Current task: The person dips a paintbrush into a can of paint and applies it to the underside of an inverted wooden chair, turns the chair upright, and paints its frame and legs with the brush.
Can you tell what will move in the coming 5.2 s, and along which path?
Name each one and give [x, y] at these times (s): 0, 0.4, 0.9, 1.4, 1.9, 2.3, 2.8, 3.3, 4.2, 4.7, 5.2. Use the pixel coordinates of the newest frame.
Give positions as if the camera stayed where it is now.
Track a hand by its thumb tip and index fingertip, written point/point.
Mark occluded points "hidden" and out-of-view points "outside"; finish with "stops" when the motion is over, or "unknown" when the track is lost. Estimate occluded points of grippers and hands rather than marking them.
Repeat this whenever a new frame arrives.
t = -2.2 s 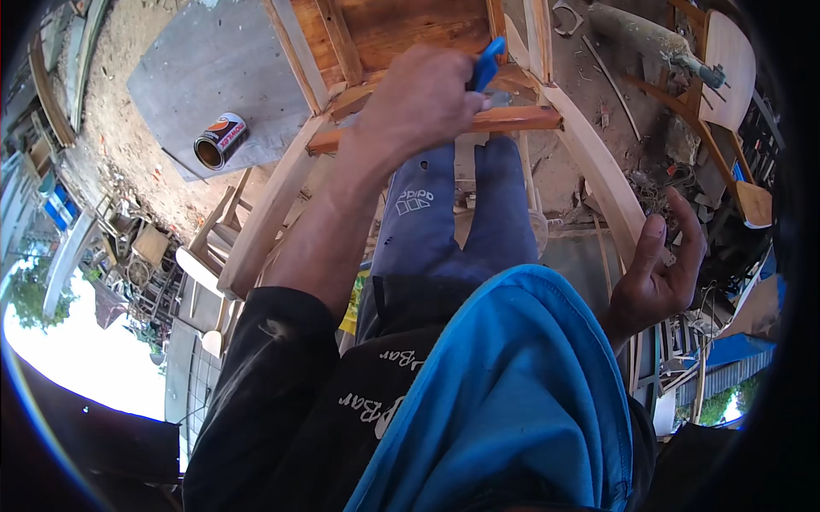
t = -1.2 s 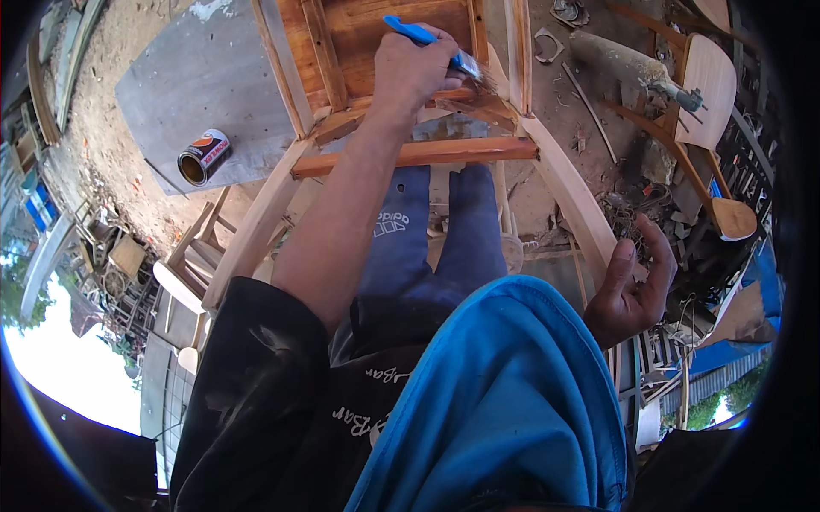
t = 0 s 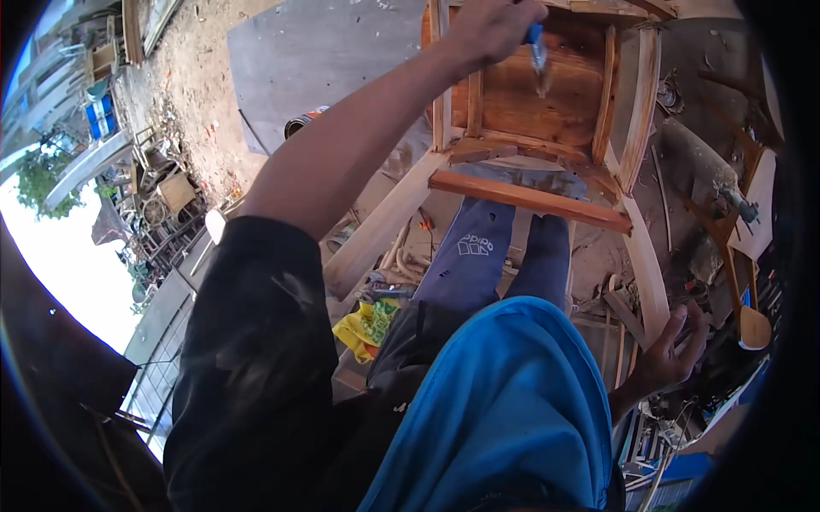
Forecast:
blue-handled paintbrush: [538, 54] [271, 139] [293, 152] [288, 154] [280, 159] [279, 112] [466, 29] [514, 107] [512, 66] [508, 86] [511, 80]
left hand: [535, 8]/[532, 31] [270, 132]/[274, 134] [288, 148]/[289, 150] [280, 156]/[285, 156] [275, 155]/[280, 160] [269, 106]/[274, 107] [471, 30]/[457, 24] [493, 107]/[489, 97] [496, 49]/[487, 41] [494, 62]/[487, 56] [502, 95]/[490, 88]

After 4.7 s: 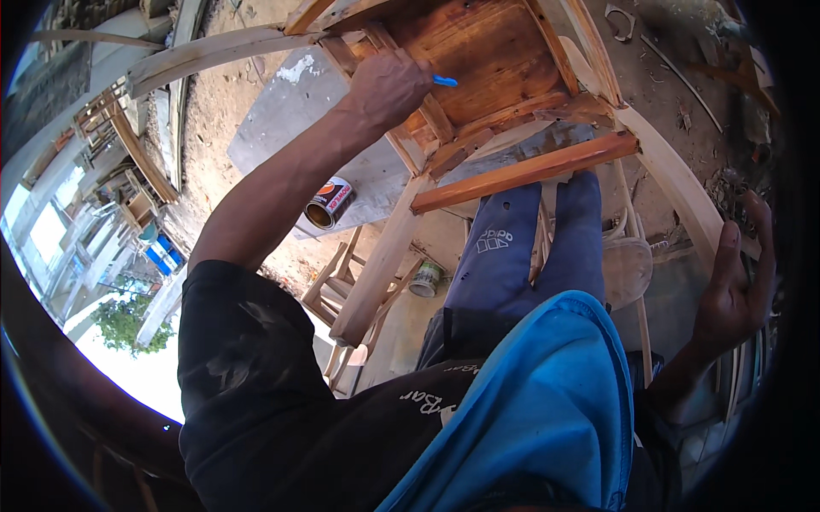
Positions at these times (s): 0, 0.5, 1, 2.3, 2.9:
blue-handled paintbrush: [438, 81] [436, 74] [421, 95] [432, 94] [424, 98]
left hand: [411, 70]/[402, 68] [435, 93]/[425, 93] [419, 111]/[407, 106] [436, 112]/[420, 118] [430, 120]/[411, 131]

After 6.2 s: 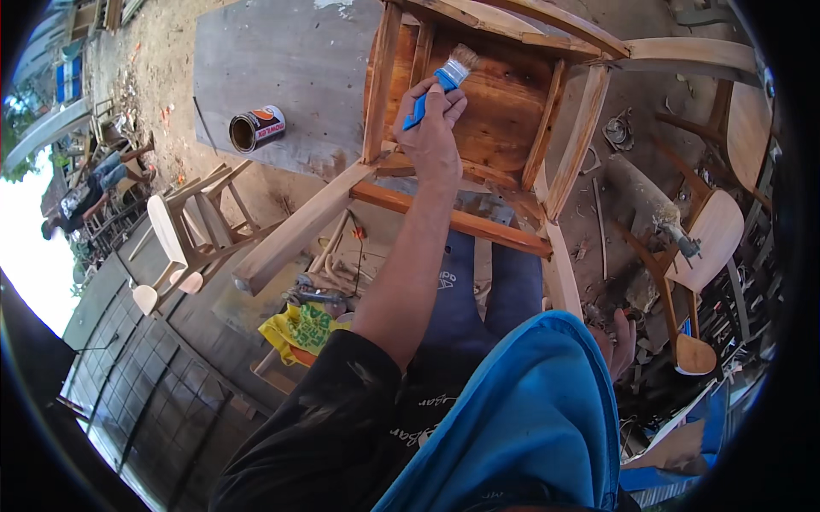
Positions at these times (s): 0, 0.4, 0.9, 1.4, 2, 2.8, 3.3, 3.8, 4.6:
blue-handled paintbrush: [442, 83] [522, 116] [551, 77] [545, 82] [530, 73] [522, 156] [521, 130] [533, 166] [524, 161]
left hand: [434, 88]/[439, 83] [509, 114]/[515, 115] [538, 70]/[539, 67] [533, 75]/[535, 73] [519, 64]/[525, 64] [519, 138]/[524, 145] [520, 120]/[528, 125] [533, 145]/[538, 153] [525, 147]/[530, 155]
right hand: [575, 336]/[591, 331] [573, 335]/[584, 336] [573, 340]/[585, 337] [571, 340]/[584, 335] [570, 337]/[580, 339] [586, 328]/[598, 323] [592, 326]/[596, 325] [595, 328]/[595, 330] [581, 329]/[598, 315]

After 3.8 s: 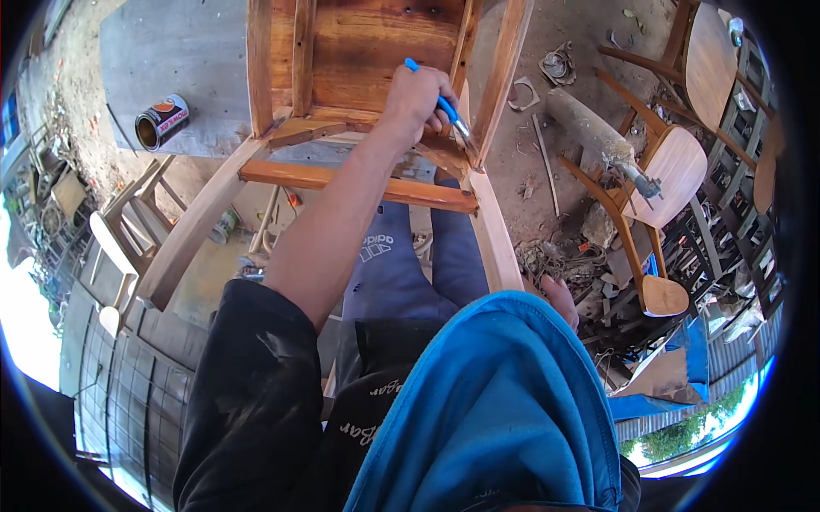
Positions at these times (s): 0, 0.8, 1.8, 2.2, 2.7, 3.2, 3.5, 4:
blue-handled paintbrush: [446, 109] [435, 104] [524, 26] [515, 81] [426, 179] [305, 236] [278, 250] [254, 262]
left hand: [444, 84]/[451, 93] [435, 88]/[442, 96] [536, 41]/[539, 29] [531, 75]/[529, 64] [456, 183]/[448, 172] [305, 276]/[300, 271] [298, 284]/[298, 284] [261, 263]/[263, 261]
right hand: [547, 278]/[549, 278] [525, 291]/[544, 274] [493, 305]/[514, 294] [484, 306]/[521, 291] [498, 292]/[526, 285] [554, 254]/[550, 257] [586, 268]/[582, 267] [547, 246]/[549, 245]

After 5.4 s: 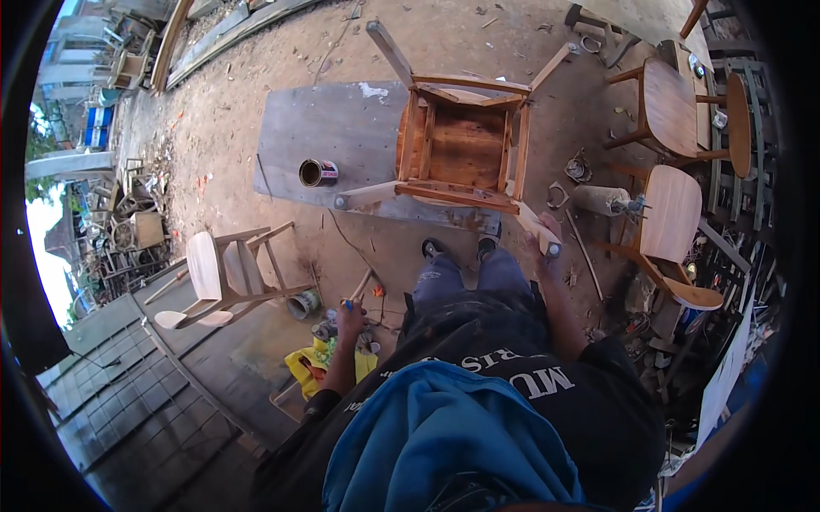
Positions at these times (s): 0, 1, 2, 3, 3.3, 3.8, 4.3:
blue-handled paintbrush: [351, 305] [333, 290] [385, 226] [395, 65] [353, 56] [413, 195] [357, 166]
partly varnished wooden chair: [464, 145] [449, 144] [444, 185] [444, 158] [437, 137] [430, 119] [436, 120]
left hand: [358, 302]/[362, 308] [338, 289]/[339, 288] [405, 230]/[400, 210] [429, 69]/[395, 63] [392, 36]/[370, 42] [438, 201]/[411, 189] [383, 167]/[379, 158]
right hand: [527, 237]/[543, 219] [516, 204]/[520, 200] [389, 88]/[440, 99] [544, 181]/[576, 169] [533, 188]/[554, 179] [516, 204]/[531, 198] [492, 187]/[494, 182]

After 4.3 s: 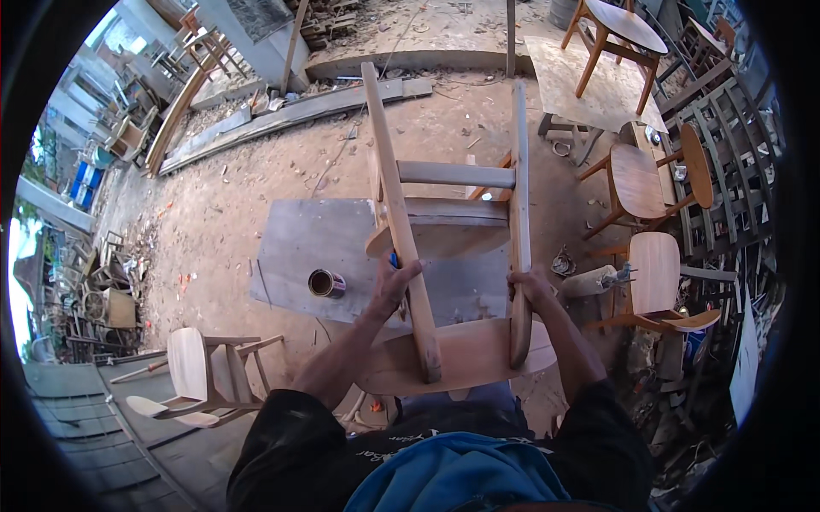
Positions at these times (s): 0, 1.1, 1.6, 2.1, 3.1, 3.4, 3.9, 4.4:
blue-handled paintbrush: [396, 266] hidden hidden [306, 275] [340, 342] [330, 330] [319, 310] [331, 366]
partly varnished wooden chair: [448, 230] [385, 312] [401, 314] [377, 323] [391, 295] [397, 286] [388, 264] [437, 231]
left hand: [424, 266]/[415, 260] [305, 245]/[323, 246] [333, 250]/[336, 242] [321, 277]/[313, 265] [344, 305]/[349, 320] [330, 293]/[336, 310] [324, 274]/[328, 293] [336, 360]/[339, 370]
right hand: [511, 279]/[511, 276] [494, 287]/[487, 302] [631, 311]/[563, 280] [659, 387]/[668, 334] [514, 10]/outside [446, 5]/outside [411, 29]/[439, 22] [444, 42]/[456, 10]

